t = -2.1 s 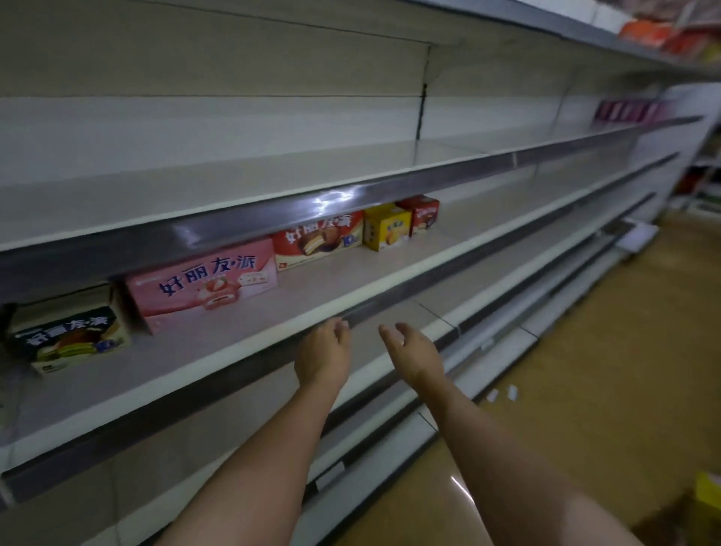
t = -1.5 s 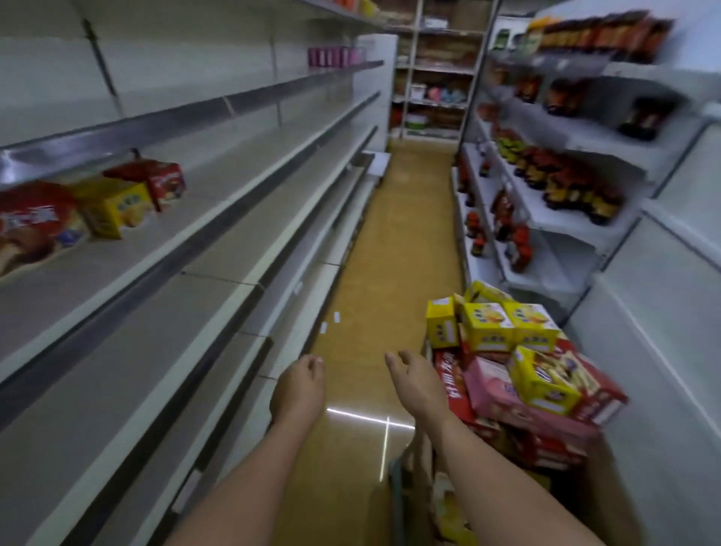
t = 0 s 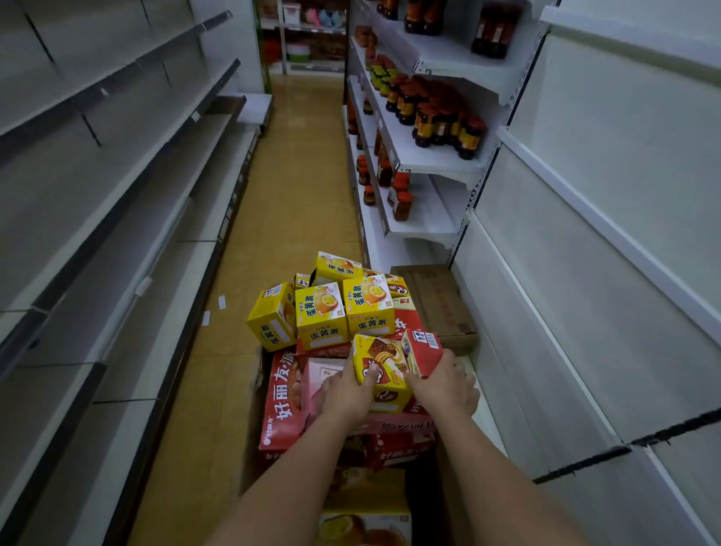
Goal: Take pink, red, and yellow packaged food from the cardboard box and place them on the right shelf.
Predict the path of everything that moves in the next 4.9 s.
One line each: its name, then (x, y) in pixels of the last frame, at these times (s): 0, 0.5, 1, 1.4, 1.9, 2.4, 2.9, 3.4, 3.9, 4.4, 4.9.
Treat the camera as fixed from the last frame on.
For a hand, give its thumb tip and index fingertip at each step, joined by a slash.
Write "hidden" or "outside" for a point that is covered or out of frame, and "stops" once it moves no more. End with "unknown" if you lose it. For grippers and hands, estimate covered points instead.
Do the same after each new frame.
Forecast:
yellow Q cake box: (380, 369) (384, 382) (293, 394) outside hidden hidden outside outside outside outside outside
small red Choco Pie box: (422, 355) (432, 362) (367, 381) (158, 472) outside outside outside outside outside outside outside
left hand: (374, 362)/(360, 356) (377, 374)/(346, 361) (277, 376)/(258, 386) outside unknown
right hand: (407, 368)/(447, 353) (412, 373)/(453, 350) (369, 372)/(362, 372) (181, 475)/(182, 451) outside outside outside outside outside outside outside

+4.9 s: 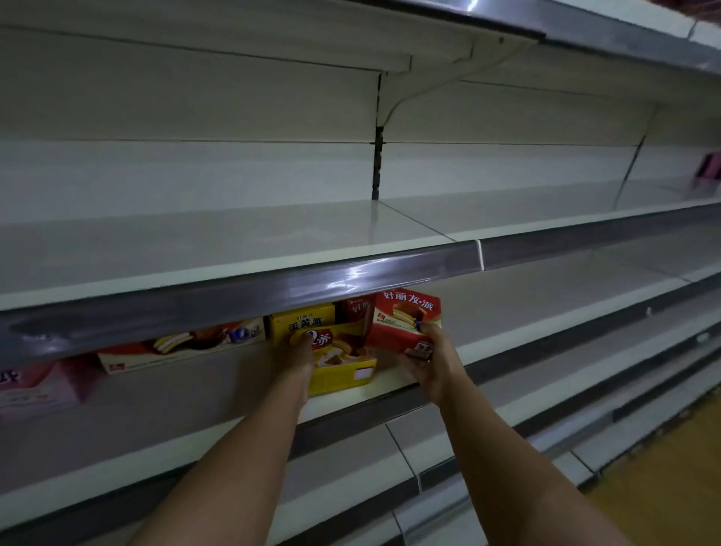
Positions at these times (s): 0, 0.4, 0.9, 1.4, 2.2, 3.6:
yellow Q cake box: (336, 358) (312, 362) (305, 368) (305, 368) (314, 363) (464, 292)
small red Choco Pie box: (403, 322) (398, 321) (392, 326) (381, 322) (385, 321) (387, 324)
left hand: (310, 330)/(305, 336) (283, 351)/(262, 355) (381, 328)/(364, 337) (378, 330)/(347, 318) (276, 341)/(260, 365) (451, 300)/(437, 290)
right hand: (415, 327)/(409, 330) (412, 333)/(414, 324) (410, 344)/(404, 328) (397, 325)/(396, 318) (353, 336)/(355, 348) (470, 296)/(479, 280)

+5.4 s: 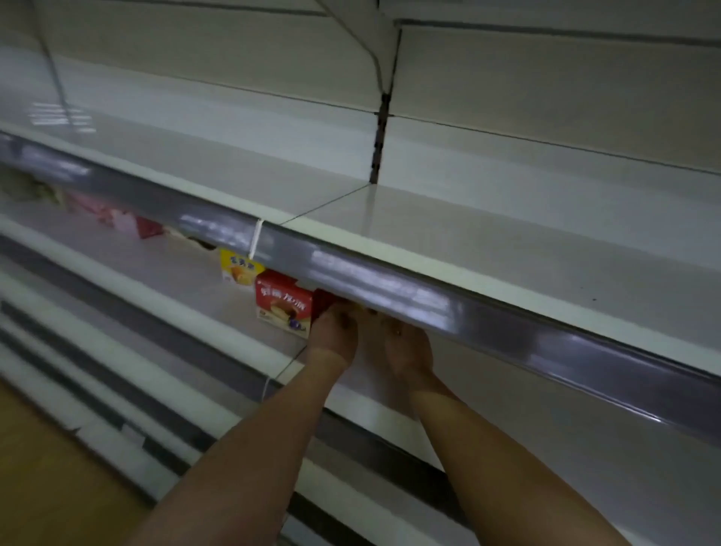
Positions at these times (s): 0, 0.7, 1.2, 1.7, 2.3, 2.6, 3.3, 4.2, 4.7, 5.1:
yellow egg-yolk pie box: hidden hidden hidden hidden hidden hidden hidden outside outside (142, 478)
yellow egg-yolk pie box: hidden hidden hidden hidden hidden hidden hidden outside outside (306, 482)
left hand: (337, 318)/(342, 313) outside unknown
right hand: (390, 318)/(385, 330) outside unknown

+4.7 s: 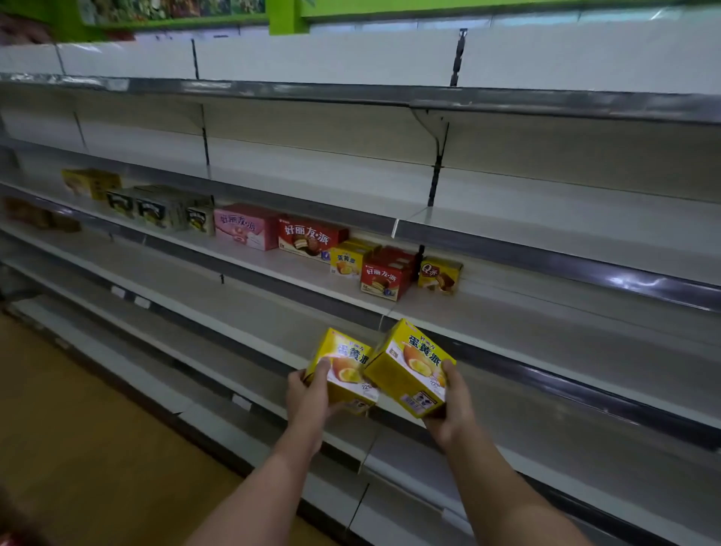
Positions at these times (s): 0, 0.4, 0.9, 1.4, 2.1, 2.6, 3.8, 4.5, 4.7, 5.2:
small red Choco Pie box: (384, 279) (384, 279) (384, 279) (384, 279) (384, 279) (384, 279) (390, 269) (514, 299) (498, 308) (488, 295)
yellow egg-yolk pie box: (344, 369) (354, 336) (376, 298) (352, 276) (333, 264) stops
yellow egg-yolk pie box: (410, 367) (433, 329) (452, 307) (433, 302) (433, 302) (433, 302) (433, 302) (446, 309) (442, 305) (390, 301)
left hand: (327, 362)/(317, 369) (333, 329)/(332, 337) (357, 286)/(358, 296) (327, 260)/(332, 271) (318, 252)/(320, 262) (326, 272)/(325, 268) (374, 255)/(365, 245) (443, 320)/(450, 296) (439, 313)/(440, 292) (389, 275)/(375, 255)
right hand: (438, 360)/(419, 364) (459, 327)/(442, 330) (465, 293)/(467, 315) (457, 280)/(468, 280) (341, 267)/(344, 279) (344, 279)/(349, 273) (391, 274)/(409, 263) (505, 303)/(539, 309) (495, 310)/(526, 312) (477, 278)/(490, 273)

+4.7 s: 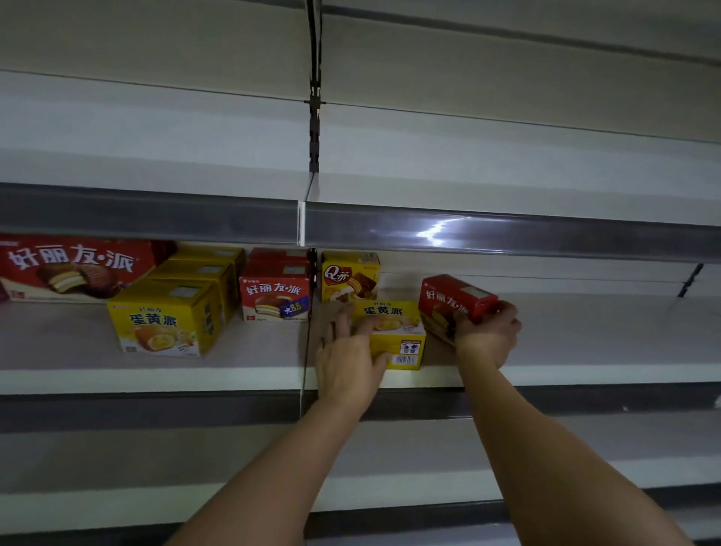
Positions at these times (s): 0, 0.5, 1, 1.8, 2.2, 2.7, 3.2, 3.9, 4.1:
small red Choco Pie box: (456, 308) (446, 296) stops
yellow egg-yolk pie box: (391, 333) (300, 352) stops
small red Choco Pie box: (275, 292) (281, 288) (277, 289) (300, 294) (381, 304) (417, 300) stops
small red Choco Pie box: (278, 256) (278, 256) (278, 256) (278, 256) (278, 256) (278, 274) (279, 275) (355, 299) (378, 308)
left hand: (391, 348)/(380, 311) (281, 302)/(244, 273) (273, 293)/(253, 291) (277, 285)/(281, 291) (288, 303)/(278, 291) (264, 261)/(253, 264) (262, 258)/(251, 266) (294, 307)/(290, 320) (293, 307)/(289, 326)
right hand: (459, 314)/(496, 306) (428, 275)/(441, 263) (326, 309)/(332, 311) (303, 310)/(315, 284) (381, 305)/(408, 295) (341, 266)/(337, 277) (295, 290)/(298, 271) (356, 288)/(393, 273) (375, 302)/(415, 286)

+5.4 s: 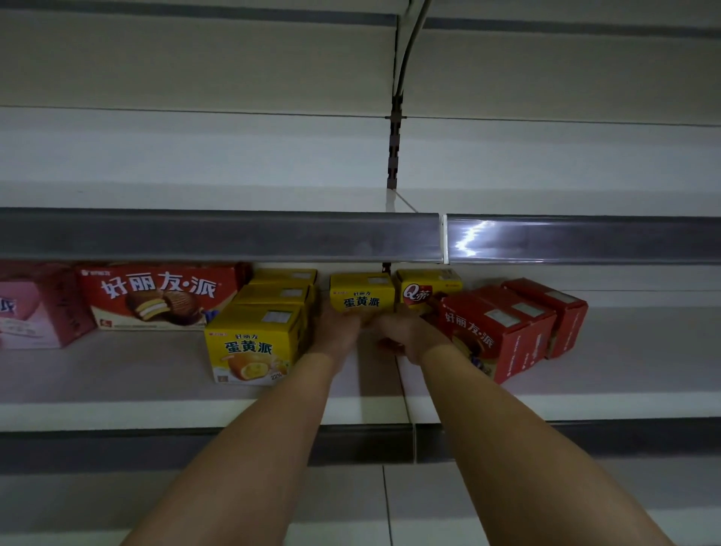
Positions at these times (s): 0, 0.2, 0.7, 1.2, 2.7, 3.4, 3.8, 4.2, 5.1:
small red Choco Pie box: (552, 314) (552, 314) (548, 294) (539, 308) (529, 278) (529, 278) hidden hidden hidden
small red Choco Pie box: (523, 321) (523, 321) (523, 321) (523, 321) (520, 303) (534, 298) hidden hidden hidden
small red Choco Pie box: (487, 337) (487, 337) (493, 334) (518, 356) (524, 351) (550, 343) (540, 331) (561, 326) hidden
left hand: (377, 316)/(361, 296) (366, 316)/(345, 296) (471, 354)/(454, 303) (482, 371)/(486, 358) (504, 374)/(478, 326) (555, 366)/(503, 304) (536, 349)/(501, 317) (531, 333)/(497, 315) unknown
right hand: (362, 328)/(364, 316) (368, 310)/(368, 299) (569, 288)/(568, 281) (548, 320)/(547, 309) (541, 310)/(531, 280) (591, 286)/(547, 303) (558, 307)/(551, 310) (593, 297)/(582, 328) outside

